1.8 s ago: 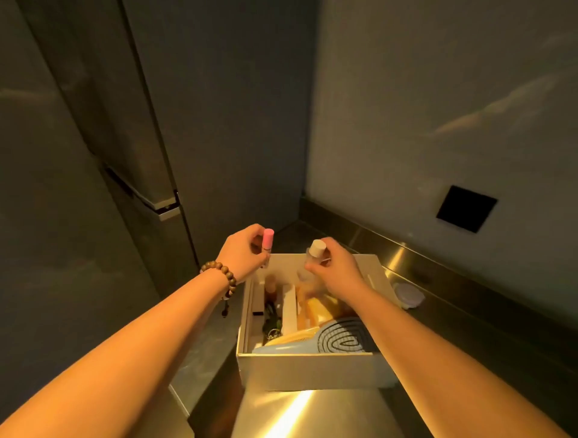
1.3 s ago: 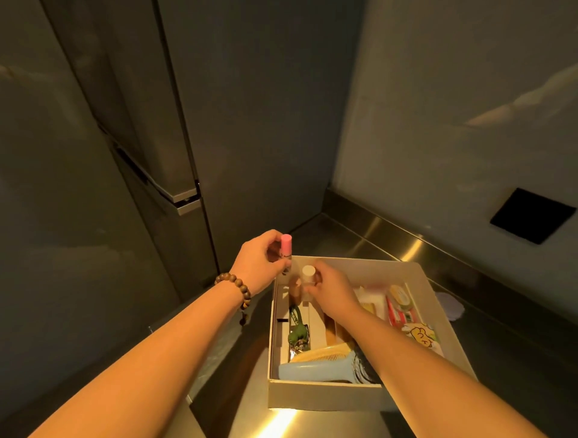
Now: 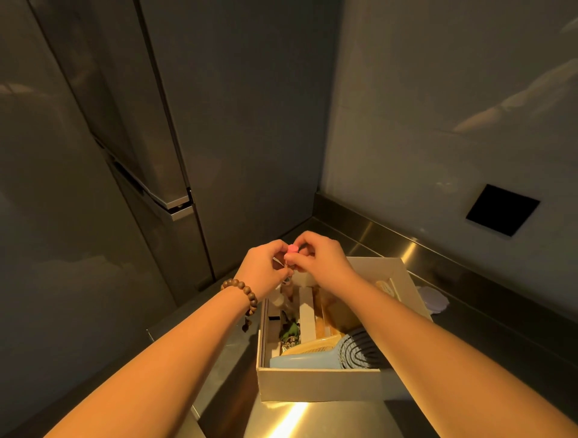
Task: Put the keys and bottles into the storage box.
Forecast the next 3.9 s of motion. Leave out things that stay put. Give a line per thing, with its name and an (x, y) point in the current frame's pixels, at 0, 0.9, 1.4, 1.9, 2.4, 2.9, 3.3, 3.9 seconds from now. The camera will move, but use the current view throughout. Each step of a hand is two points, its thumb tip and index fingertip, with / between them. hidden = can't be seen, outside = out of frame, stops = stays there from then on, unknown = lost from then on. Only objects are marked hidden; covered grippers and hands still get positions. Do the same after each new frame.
pink-capped lip gloss tube: (291, 256) (296, 281) stops
lilac round case: (433, 300) (433, 300) (433, 300) (433, 300) (433, 300) (433, 296) (433, 298) (483, 293)
black round compact with gold ring: outside outside outside outside outside outside (567, 385) (557, 330)
left hand: (294, 265)/(296, 251) (286, 286)/(270, 247) (322, 276)/(305, 239) (575, 372)/(546, 315) (570, 401)/(535, 341) (486, 328)/(447, 288) (460, 312)/(436, 288) (505, 313)/(479, 274)
right hand: (285, 253)/(289, 247) (292, 280)/(294, 280) (339, 270)/(343, 253) outside outside outside (547, 383)/(557, 364) (525, 329)/(540, 303)

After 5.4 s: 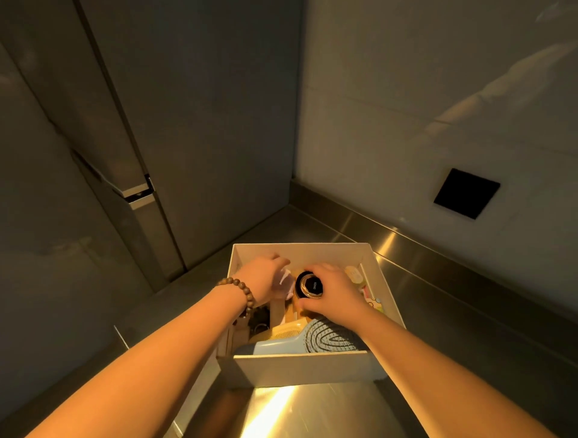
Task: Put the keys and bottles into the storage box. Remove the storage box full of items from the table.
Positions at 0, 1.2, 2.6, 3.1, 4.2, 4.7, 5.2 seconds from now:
pink-capped lip gloss tube: (265, 269) (265, 269) (279, 331) (242, 383) outside outside outside
clear bottle with white cap: hidden hidden (253, 378) outside outside outside outside
lilac round case: (285, 282) (277, 289) (293, 387) outside outside outside outside
black round compact with gold ring: (310, 286) (273, 318) (282, 421) outside outside outside outside
white storage box: (307, 316) (307, 316) (330, 408) outside outside outside outside
left hand: (289, 280)/(292, 256) (270, 303)/(239, 252) (266, 403)/(242, 329) outside/(194, 399) outside outside outside
right hand: (294, 299)/(300, 265) (336, 285)/(348, 249) (396, 429)/(423, 375) outside outside outside outside

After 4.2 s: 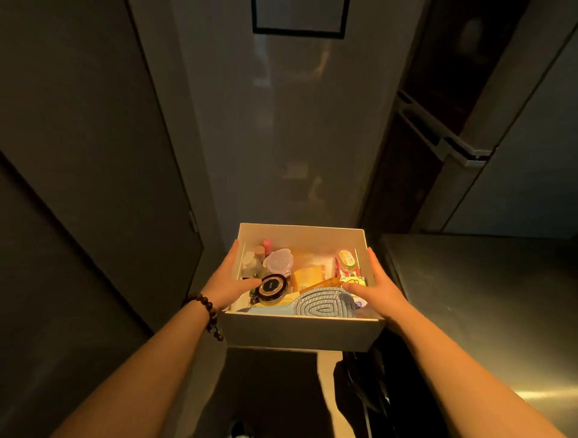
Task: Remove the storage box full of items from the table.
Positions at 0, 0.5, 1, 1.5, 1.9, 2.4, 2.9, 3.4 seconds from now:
pink-capped lip gloss tube: (267, 247) (250, 200) (255, 196) (261, 227) (263, 248) (271, 249) stops
clear bottle with white cap: (250, 265) (238, 210) (246, 202) (255, 232) (257, 253) (265, 255) stops
lilac round case: (279, 263) (258, 209) (262, 204) (266, 233) (267, 253) (274, 255) stops
black round compact with gold ring: (272, 288) (254, 229) (258, 219) (264, 244) (265, 263) (273, 264) (272, 262) (273, 259)
white storage box: (303, 287) (275, 227) (276, 217) (277, 244) (277, 262) (284, 263) (283, 261) (283, 258)
left hand: (267, 278)/(253, 236) (247, 220)/(235, 192) (256, 211)/(247, 192) (261, 241)/(251, 225) (264, 260)/(253, 246) (270, 260)/(261, 250) (272, 272)/(261, 254) (274, 268)/(265, 251)
right hand: (338, 284)/(360, 244) (302, 223)/(319, 196) (295, 213)/(307, 196) (291, 243)/(301, 229) (290, 263)/(298, 249) (293, 263)/(303, 252) (291, 274)/(305, 260) (291, 269)/(300, 253)

